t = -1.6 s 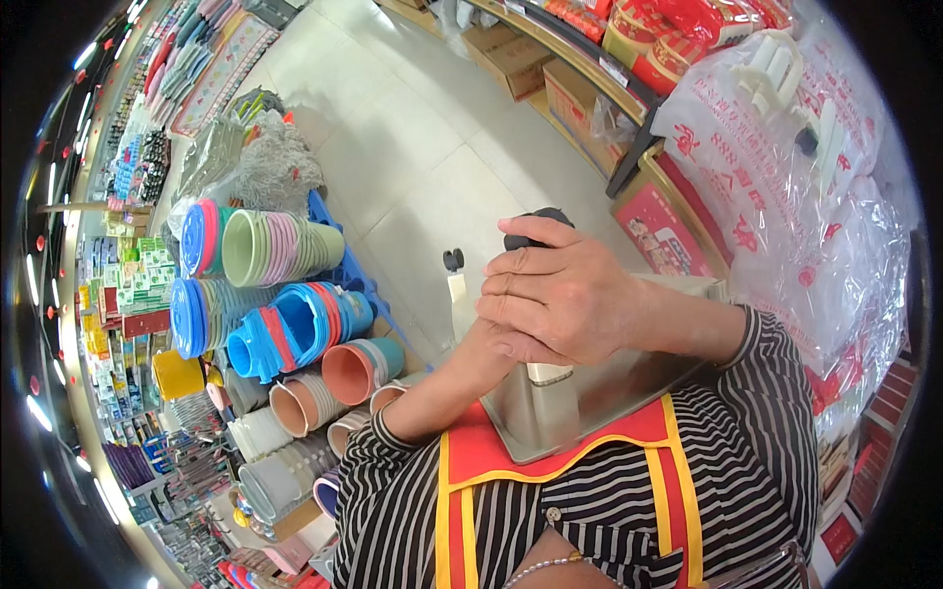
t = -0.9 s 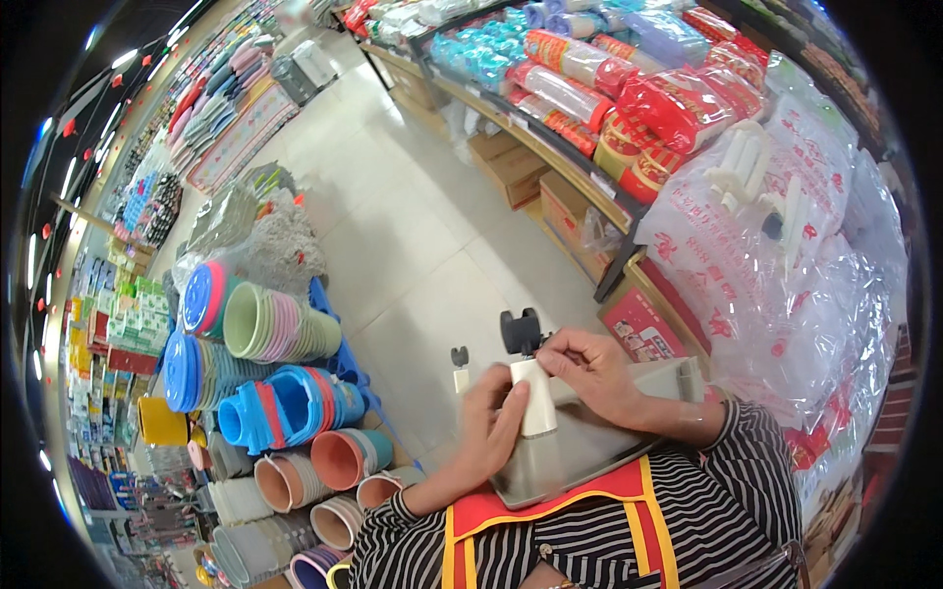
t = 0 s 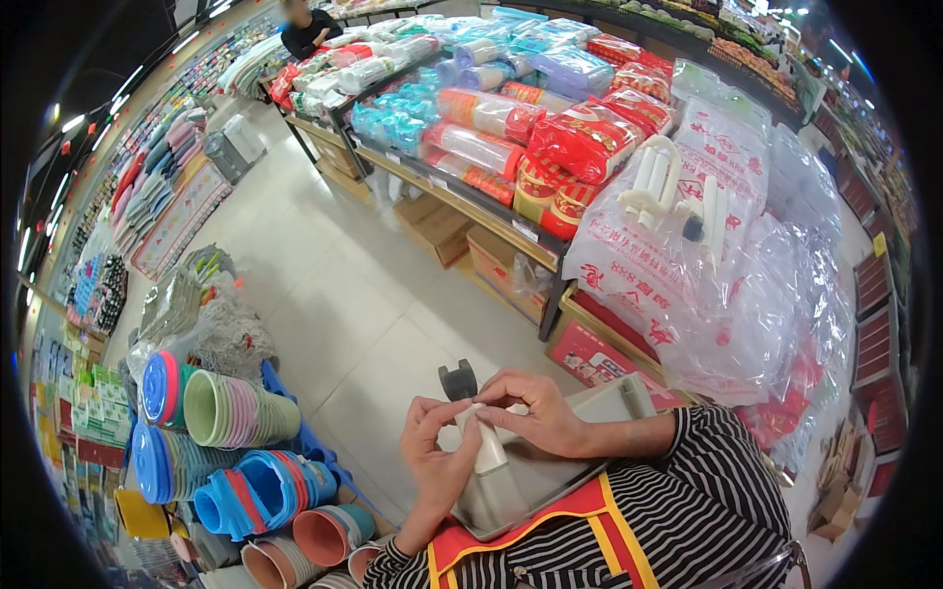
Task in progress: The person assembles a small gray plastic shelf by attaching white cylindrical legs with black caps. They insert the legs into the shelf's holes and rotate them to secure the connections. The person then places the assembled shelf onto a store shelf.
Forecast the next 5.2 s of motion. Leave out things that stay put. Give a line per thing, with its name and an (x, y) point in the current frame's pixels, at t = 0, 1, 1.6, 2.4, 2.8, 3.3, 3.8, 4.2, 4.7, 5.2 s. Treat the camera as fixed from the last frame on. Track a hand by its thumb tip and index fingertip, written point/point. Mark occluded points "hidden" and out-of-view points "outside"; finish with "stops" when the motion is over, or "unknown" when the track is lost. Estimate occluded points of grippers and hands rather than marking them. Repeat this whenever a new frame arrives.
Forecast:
gray plastic shelf tray with white legs and black casters: (533, 471) (525, 477) (525, 487) (524, 462) (497, 460) (453, 371) (383, 387) (363, 435) (385, 459) (404, 465)
left hand: (472, 423)/(463, 406) (450, 438)/(463, 416) (451, 446)/(467, 419) (475, 452)/(463, 405) (481, 523)/(470, 477) (417, 393)/(422, 376) (334, 329)/(347, 314) (324, 364)/(341, 354) (368, 394)/(384, 379) (387, 405)/(400, 393)
right hand: (485, 415)/(477, 403) (486, 413)/(481, 407) (487, 421)/(492, 417) (500, 406)/(501, 395) (501, 388)/(504, 371) (456, 285)/(465, 272) (450, 319)/(456, 309) (440, 368)/(425, 326) (452, 399)/(447, 374) (477, 406)/(465, 383)

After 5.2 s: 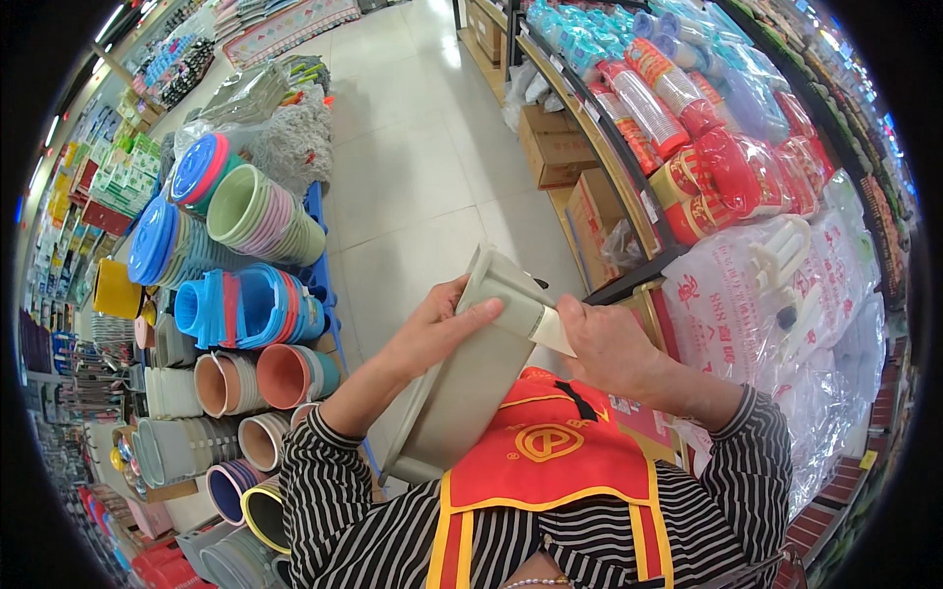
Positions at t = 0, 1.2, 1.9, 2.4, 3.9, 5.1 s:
gray plastic shelf tray with white legs and black casters: (466, 371) (497, 361) (500, 352) (507, 331) (513, 342) (526, 341)
left hand: (500, 303)/(506, 294) (509, 366)/(514, 365) (519, 332)/(518, 341) (517, 333)/(513, 338) (548, 375)/(548, 368) (521, 345)/(518, 328)
right hand: (565, 348)/(572, 321) (580, 421)/(574, 414) (581, 396)/(570, 397) (588, 378)/(579, 375) (566, 420)/(566, 394) (574, 413)/(565, 402)

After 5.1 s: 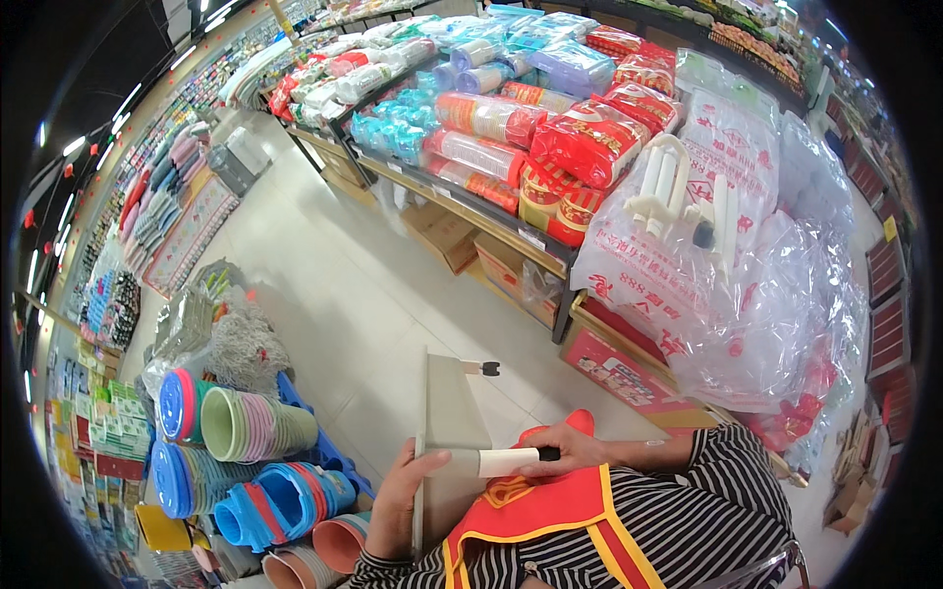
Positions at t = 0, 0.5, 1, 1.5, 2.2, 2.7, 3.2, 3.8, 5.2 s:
gray plastic shelf tray with white legs and black casters: (451, 442) (454, 441) (452, 443) (446, 444) (431, 450) (426, 452) (430, 453) (433, 454) (439, 459)
left hand: (441, 450)/(444, 433) (445, 452)/(445, 431) (447, 460)/(447, 438) (439, 464)/(434, 442) (416, 454)/(418, 440) (411, 456)/(409, 442) (418, 457)/(419, 443) (419, 455)/(421, 443) (429, 464)/(422, 446)
right hand: (527, 473)/(520, 467) (528, 471)/(522, 467) (524, 472)/(519, 471) (519, 476)/(519, 473) (498, 470)/(501, 467) (491, 469)/(498, 469) (495, 468)/(502, 470) (497, 468)/(503, 470) (503, 475)/(514, 477)

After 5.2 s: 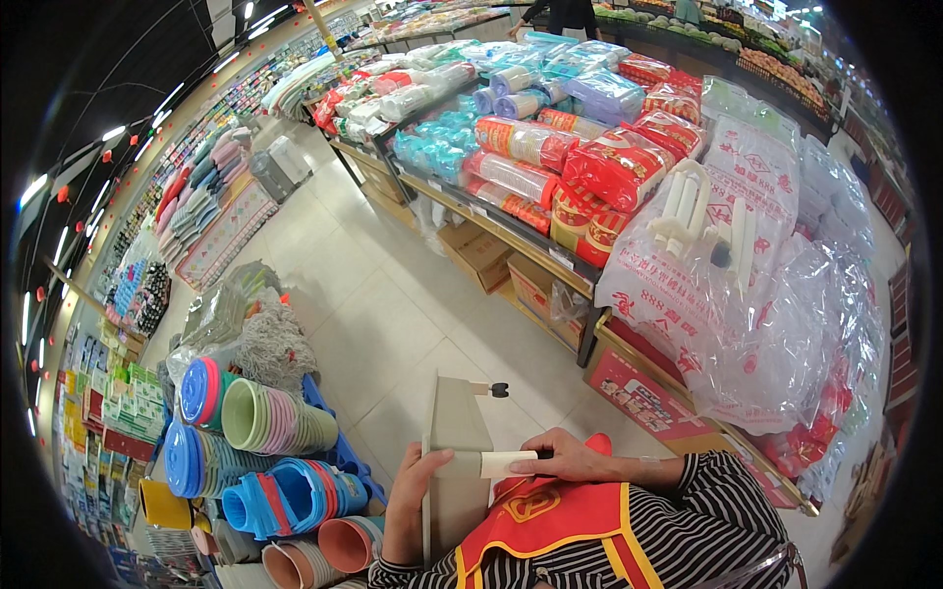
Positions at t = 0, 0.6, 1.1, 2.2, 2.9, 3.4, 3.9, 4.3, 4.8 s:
gray plastic shelf tray with white legs and black casters: (457, 451) (457, 453) (458, 452) (461, 468) (465, 472) (469, 473) (467, 471) (458, 454) (456, 452)
left hand: (446, 453)/(442, 438) (446, 451)/(449, 444) (448, 447)/(452, 441) (456, 429)/(451, 428) (471, 422)/(466, 427) (473, 421)/(477, 429) (474, 435)/(472, 434) (451, 442)/(445, 435) (448, 434)/(444, 425)
right hand: (515, 469)/(527, 475) (517, 470)/(526, 476) (517, 466)/(527, 474) (510, 454)/(514, 440) (510, 449)/(510, 435) (515, 463)/(511, 448) (533, 474)/(530, 464) (535, 447)/(529, 456) (549, 414)/(529, 437)

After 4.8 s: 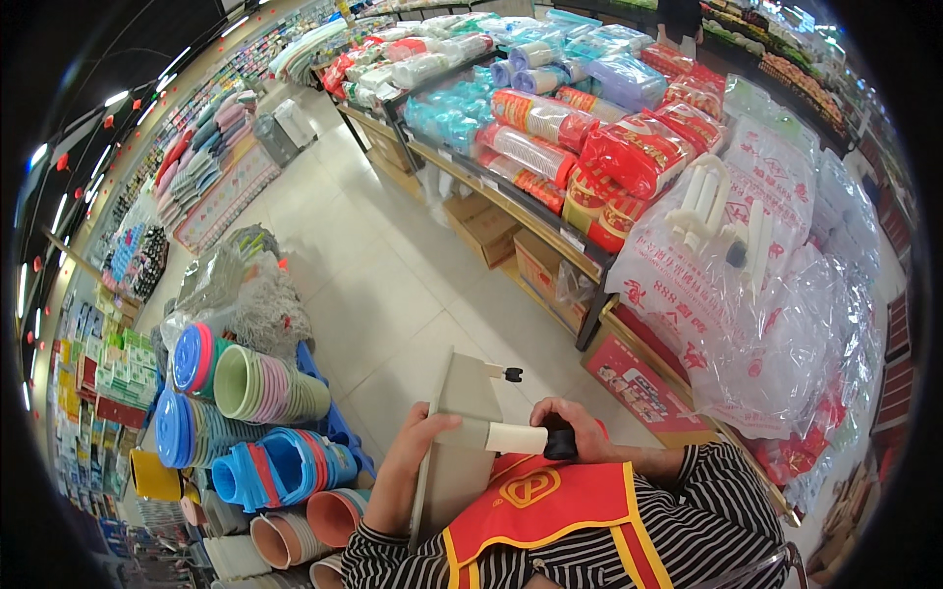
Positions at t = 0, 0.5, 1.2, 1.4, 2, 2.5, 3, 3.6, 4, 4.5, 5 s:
right hand: (558, 402)/(535, 425) (550, 406)/(537, 429) (547, 408)/(536, 430) (546, 409)/(536, 430) (542, 408)/(534, 427) (542, 407)/(532, 430) (542, 408)/(531, 429) (542, 408)/(531, 428) (542, 407)/(532, 427) (540, 405)/(530, 425) (544, 424)/(538, 426)

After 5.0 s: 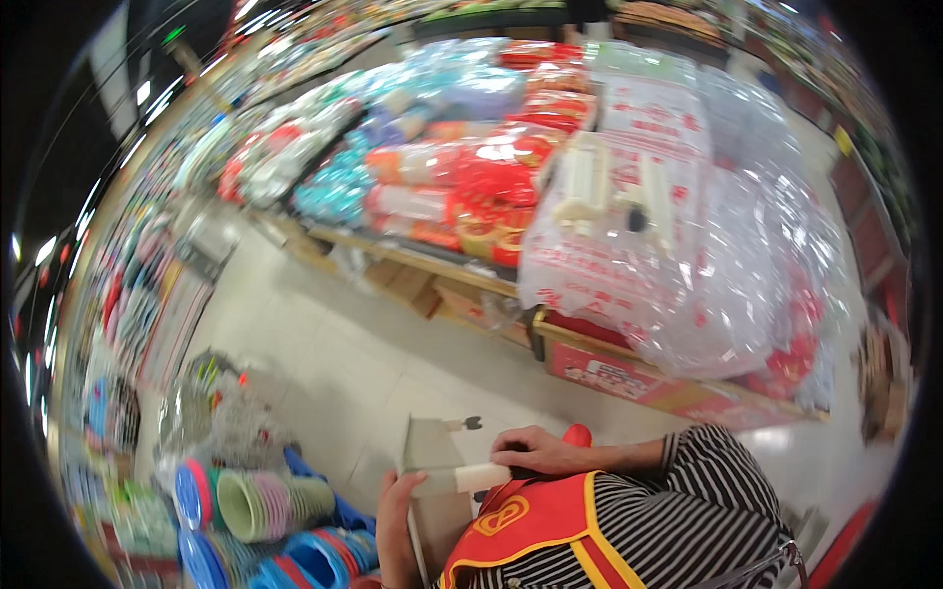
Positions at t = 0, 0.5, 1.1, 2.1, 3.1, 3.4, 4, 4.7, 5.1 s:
gray plastic shelf tray with white legs and black casters: (438, 489) (434, 489) (432, 494) (438, 498) (439, 501) (432, 500) (421, 488) (415, 484) (430, 485)
left hand: (420, 474)/(413, 464) (432, 474)/(428, 467) (436, 480)/(431, 469) (436, 479)/(428, 471) (435, 486)/(431, 474) (433, 486)/(431, 478) (429, 497)/(436, 488) (423, 508)/(436, 509) (424, 481)/(437, 488)
right hand: (496, 461)/(494, 463) (512, 490)/(498, 468) (511, 481)/(499, 472) (506, 488)/(500, 469) (515, 489)/(503, 475) (511, 489)/(500, 475) (508, 494)/(507, 492) (509, 504)/(506, 499) (505, 487)/(503, 487)

